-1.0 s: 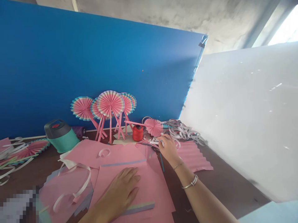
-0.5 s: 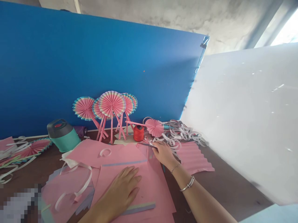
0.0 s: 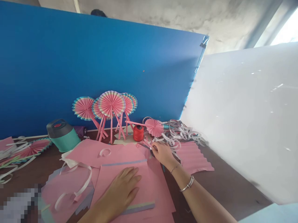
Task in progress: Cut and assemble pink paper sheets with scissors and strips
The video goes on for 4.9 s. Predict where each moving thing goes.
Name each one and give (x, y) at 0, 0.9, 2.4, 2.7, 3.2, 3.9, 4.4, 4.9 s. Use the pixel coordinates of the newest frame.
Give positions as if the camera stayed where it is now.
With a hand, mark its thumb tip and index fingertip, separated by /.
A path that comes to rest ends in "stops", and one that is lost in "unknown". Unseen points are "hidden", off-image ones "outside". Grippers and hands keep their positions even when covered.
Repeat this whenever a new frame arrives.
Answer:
narrow pale green paper strip: hidden hidden (159, 141) (142, 146) (128, 161) (116, 160) (116, 161) (117, 165)
left hand: (137, 188)/(142, 178) (137, 190)/(144, 178) (139, 193)/(146, 180) (132, 174)/(136, 163) (120, 159)/(119, 166) (103, 154)/(106, 158) (108, 158)/(106, 164) (107, 162)/(109, 166)
right hand: (154, 147)/(152, 148) (159, 143)/(156, 139) (166, 142)/(163, 142) (149, 148)/(148, 151) (138, 160)/(137, 164) (129, 157)/(125, 161) (127, 160)/(124, 162) (128, 163)/(124, 163)

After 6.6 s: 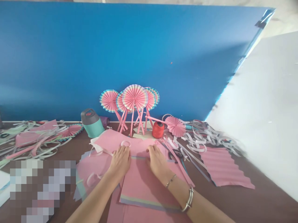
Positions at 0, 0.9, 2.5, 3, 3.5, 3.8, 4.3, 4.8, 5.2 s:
black-handled scissors: (170, 154) (170, 154) (170, 154) (170, 154) (169, 152) (166, 150) (156, 164) (155, 162) (158, 154)
pink paper sheet with striped edges: (150, 182) (153, 184) (153, 185) (157, 193) stops
narrow pale green paper strip: (139, 158) (147, 159) hidden hidden hidden hidden hidden hidden hidden
wide pale green paper piece: (142, 136) (142, 136) (137, 135) (140, 148) (143, 155) (140, 154) (141, 156) (129, 145) (120, 141)
left hand: (127, 154)/(130, 155) (140, 168)/(145, 167) (141, 165)/(148, 165) (143, 154)/(147, 156) (145, 156)/(149, 163) (142, 154)/(144, 161) (145, 156)/(150, 157) (135, 148)/(135, 148) (124, 142)/(124, 144)
right hand: (152, 159)/(147, 153) (155, 157)/(149, 160) (142, 138)/(142, 142) (145, 158)/(139, 158) (171, 157)/(169, 159) (173, 144)/(175, 151) (157, 153)/(157, 161) (160, 157)/(157, 161) (162, 160)/(155, 152)

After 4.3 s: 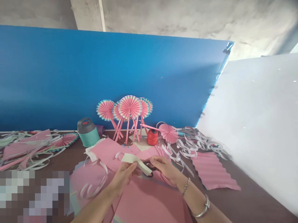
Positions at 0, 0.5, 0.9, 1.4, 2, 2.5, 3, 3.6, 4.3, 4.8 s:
black-handled scissors: (149, 169) (149, 168) (152, 160) (160, 157) (150, 169) (149, 173) (151, 161) (145, 171) stops
wide pale green paper piece: (136, 162) (124, 153) (115, 149) (120, 150) (134, 170) (133, 162) (128, 156) (123, 150) stops
left hand: (139, 162)/(145, 163) (129, 155)/(130, 155) (119, 150)/(119, 152) (124, 151)/(124, 154) (137, 165)/(143, 161) (135, 162)/(142, 159) unknown
right hand: (150, 158)/(151, 167) (154, 163)/(151, 167) (155, 165)/(149, 159) (156, 160)/(153, 148) (158, 166)/(145, 175) (157, 171)/(145, 182) (152, 164)/(145, 164) (140, 178)/(138, 173) (143, 178)/(138, 172) (143, 177)/(138, 173)

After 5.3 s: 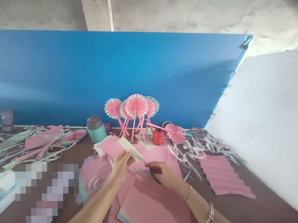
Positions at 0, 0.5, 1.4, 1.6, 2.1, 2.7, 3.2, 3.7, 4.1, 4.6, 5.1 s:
wide pale green paper piece: (130, 149) (130, 149) (132, 150) (134, 151) (135, 152) (135, 152) (134, 152) (138, 154) (139, 156) stops
left hand: (133, 150)/(135, 153) (133, 150)/(135, 153) (135, 151)/(136, 155) (137, 152)/(138, 156) (138, 153)/(139, 158) (138, 153)/(139, 157) (136, 152)/(134, 158) (138, 153)/(135, 160) (140, 155)/(138, 162) stops
right hand: (148, 175)/(144, 172) (149, 175)/(144, 171) (149, 176)/(144, 171) (148, 175)/(144, 171) (148, 173)/(144, 172) (148, 173)/(145, 172) (148, 175)/(144, 172) (148, 174)/(145, 175) (149, 174)/(150, 176) stops

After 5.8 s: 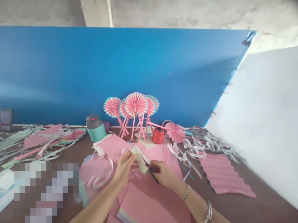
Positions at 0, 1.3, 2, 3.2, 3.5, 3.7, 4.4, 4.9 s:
black-handled scissors: (149, 166) (149, 167) (151, 167) (165, 156) stops
pink paper sheet with striped edges: (156, 196) (156, 196) (156, 196) (156, 196) (156, 196) (156, 196) (147, 197) (145, 197)
wide pale green paper piece: (140, 159) (141, 159) (139, 158) (120, 151) stops
narrow pale green paper strip: hidden hidden hidden (144, 165) (146, 164) (143, 162) (152, 164) (156, 162)
left hand: (138, 153)/(138, 158) (141, 155)/(140, 161) (136, 152)/(134, 159) (144, 157)/(149, 162) (144, 157)/(150, 162) (146, 160)/(152, 162) (137, 172)/(139, 182) (136, 173)/(138, 179)
right hand: (146, 175)/(147, 175) (146, 174)/(149, 175) (149, 172)/(146, 170) (166, 159)/(166, 158) (163, 157)/(160, 157) (150, 165)/(151, 170) (158, 166)/(160, 169) (164, 165)/(164, 168)

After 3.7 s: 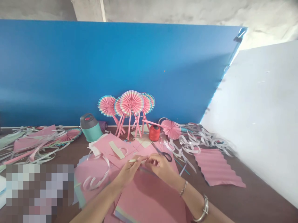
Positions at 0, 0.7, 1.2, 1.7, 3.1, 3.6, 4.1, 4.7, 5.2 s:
pink paper sheet with striped edges: (151, 195) (143, 194) stops
narrow pale green paper strip: (139, 160) (148, 162) (153, 159) (146, 164) (145, 167) (146, 168) (146, 168) (147, 169) (149, 169)
left hand: (142, 158)/(148, 160) (134, 170)/(136, 180) (133, 171)/(135, 177) (133, 171)/(135, 176) (133, 171)/(135, 176) (133, 173)/(141, 171) (132, 175)/(139, 174) (132, 175)/(141, 173) (130, 176)/(139, 176)
right hand: (147, 163)/(147, 167) (154, 163)/(156, 166) (160, 161)/(161, 164) (155, 165)/(156, 168) (153, 168)/(153, 171) (153, 168)/(154, 171) (154, 169)/(155, 172) (154, 169)/(155, 172) (161, 172)/(162, 175)

